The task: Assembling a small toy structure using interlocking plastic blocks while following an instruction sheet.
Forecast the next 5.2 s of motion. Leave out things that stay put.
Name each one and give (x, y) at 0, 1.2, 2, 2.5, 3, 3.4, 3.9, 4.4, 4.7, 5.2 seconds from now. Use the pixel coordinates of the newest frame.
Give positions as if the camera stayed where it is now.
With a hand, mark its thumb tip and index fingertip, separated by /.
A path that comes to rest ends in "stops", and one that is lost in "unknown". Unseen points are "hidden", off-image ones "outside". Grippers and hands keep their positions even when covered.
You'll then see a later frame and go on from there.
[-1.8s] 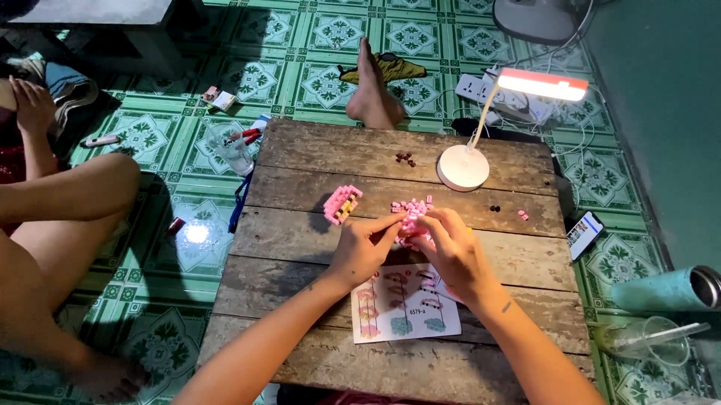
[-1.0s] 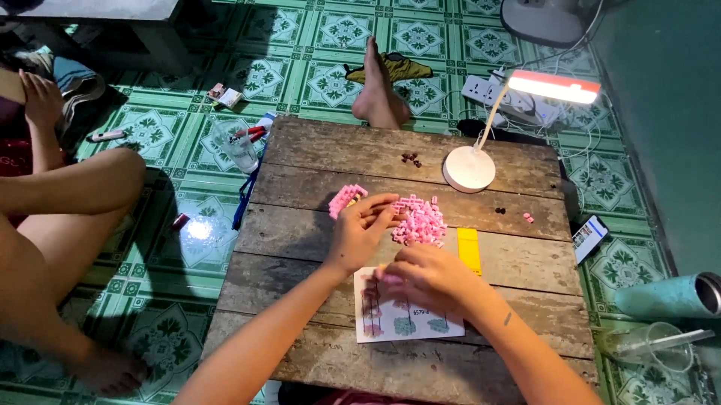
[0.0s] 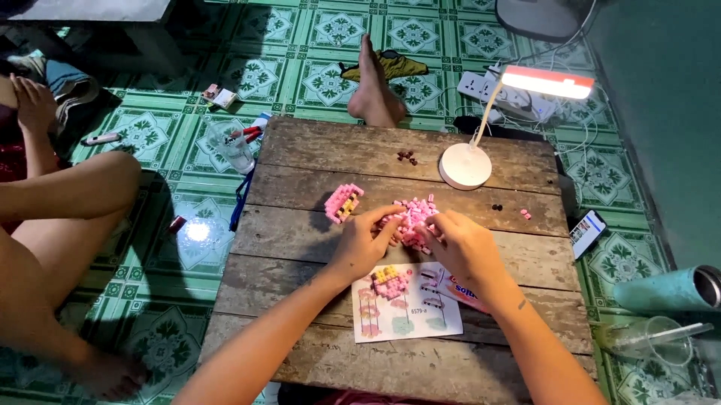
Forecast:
left hand: (396, 222)/(404, 213) (409, 235)/(414, 228) (411, 233)/(417, 223) (411, 240)/(416, 232) (413, 245)/(416, 239) (406, 228)/(409, 220) (407, 228)/(414, 217) (404, 224)/(408, 214) stops
right hand: (425, 232)/(428, 227) (418, 241)/(419, 237) (421, 238)/(424, 230) (429, 251)/(426, 248) (434, 258)/(428, 250) (415, 268)/(413, 260) (419, 236)/(423, 224) (420, 238)/(418, 236) (420, 238)/(423, 225) (416, 245)/(418, 242)

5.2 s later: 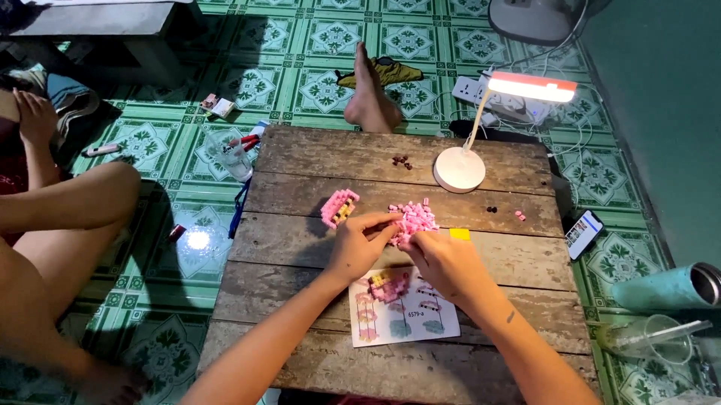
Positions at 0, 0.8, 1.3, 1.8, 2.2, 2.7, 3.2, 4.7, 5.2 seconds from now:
pink and yellow block assembly: (388, 286) (388, 286) (388, 286) (388, 286) (390, 281) (393, 272) (388, 244) (403, 227) (388, 303)
left hand: (396, 229)/(401, 216) (400, 235)/(404, 224) (400, 232)/(400, 224) (400, 236)/(398, 239) (396, 285)/(389, 270) (397, 267)/(391, 262) (402, 245)/(404, 233) (391, 236)/(396, 215) (384, 225)/(390, 216)
right hand: (411, 249)/(413, 246) (414, 238)/(414, 229) (407, 239)/(403, 236) (422, 272)/(419, 265) (425, 287)/(424, 280) (421, 260)/(419, 250) (413, 248)/(409, 238) (417, 229)/(421, 225) (395, 278)/(393, 273)

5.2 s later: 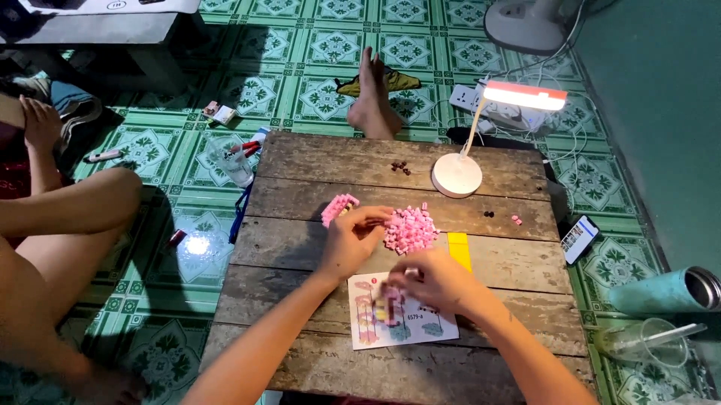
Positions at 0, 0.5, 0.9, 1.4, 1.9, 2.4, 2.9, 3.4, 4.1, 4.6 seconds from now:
small pink block piece: hidden (401, 234) (402, 235) (399, 227) (400, 231) (390, 226) (389, 223) (389, 228) (383, 234) (383, 237)
left hand: (383, 227)/(390, 218) (400, 241)/(406, 223) (398, 238)/(403, 224) (398, 232)/(398, 216) (399, 234)/(400, 220) (393, 229)/(394, 215) (392, 229)/(396, 216) (386, 231)/(396, 221) (388, 234)/(395, 230) (399, 237)/(397, 233)
right hand: (395, 279)/(392, 274) (410, 240)/(404, 239) (408, 242)/(407, 241) (421, 232)/(413, 225) (409, 238)/(399, 236) (410, 249)/(401, 243) (404, 285)/(400, 277) (408, 250)/(402, 238) (408, 251)/(400, 236) (403, 245)/(399, 235)

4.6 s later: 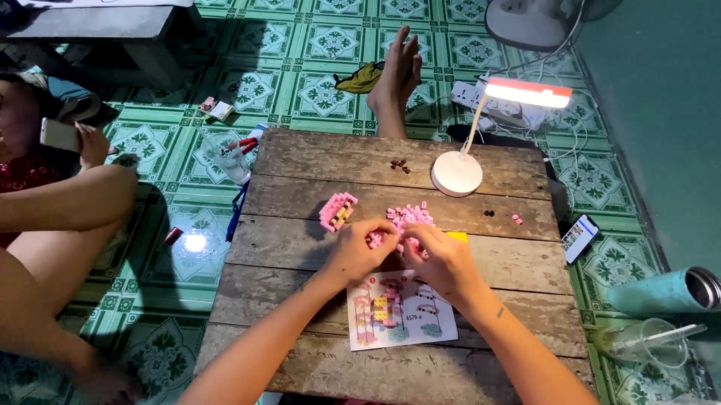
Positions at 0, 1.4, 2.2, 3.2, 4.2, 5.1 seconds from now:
small pink block piece: (383, 237) (391, 238) (402, 227) (403, 228) (403, 231) (403, 233)
left hand: (398, 237)/(397, 233) (403, 239)/(405, 234) (386, 236)/(403, 214) (391, 226)/(391, 218) (400, 234)/(399, 219) (402, 238)/(403, 225)
right hand: (403, 245)/(399, 235) (413, 238)/(409, 234) (416, 233)/(413, 227) (413, 233)/(406, 225) (408, 239)/(406, 230) (410, 237)/(404, 231)

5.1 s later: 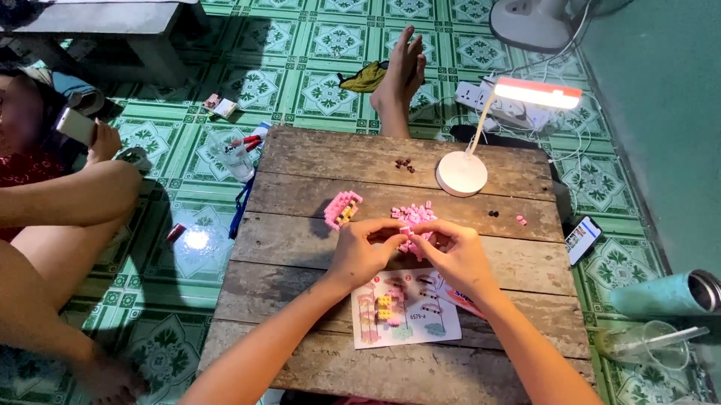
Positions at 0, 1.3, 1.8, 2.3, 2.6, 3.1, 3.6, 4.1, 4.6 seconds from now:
left hand: (406, 237)/(407, 225) (407, 235)/(410, 226) (398, 228)/(402, 220) (401, 234)/(407, 220) (402, 234)/(404, 223) (407, 238)/(408, 228) (406, 242)/(402, 234) (404, 244)/(408, 237) (407, 273)/(402, 274)
right hand: (414, 236)/(408, 231) (412, 236)/(408, 238) (414, 243)/(410, 240) (411, 241)/(407, 237) (413, 241)/(410, 231) (412, 234)/(406, 231) (415, 240)/(409, 233) (426, 235)/(423, 228) (437, 266)/(436, 262)

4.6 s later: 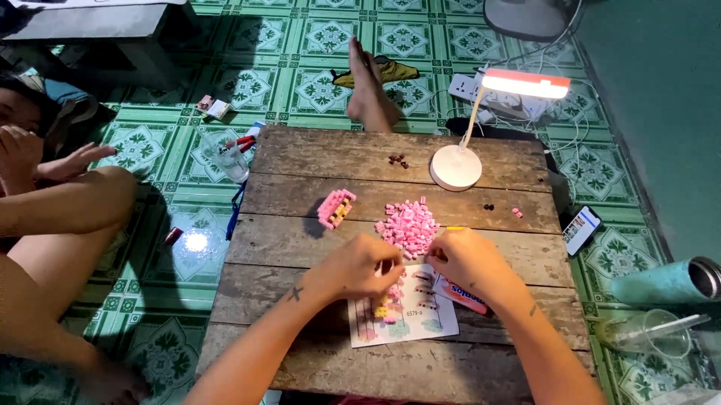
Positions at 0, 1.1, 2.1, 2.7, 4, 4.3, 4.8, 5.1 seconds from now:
pink and yellow block assembly: (388, 304) (402, 248) (406, 261) (406, 263) (376, 235) stops
left hand: (403, 271)/(397, 272) (403, 261)/(402, 238) (405, 272)/(408, 254) (406, 275)/(409, 258) (398, 238)/(397, 229) (401, 235)/(399, 227) (404, 239)/(404, 229) (406, 239)/(403, 231)
right hand: (433, 263)/(432, 259) (411, 246)/(404, 236) (410, 257)/(411, 251) (410, 263)/(411, 259) (405, 242)/(402, 233) (408, 233)/(403, 221) (410, 234)/(403, 230) (411, 233)/(405, 233)

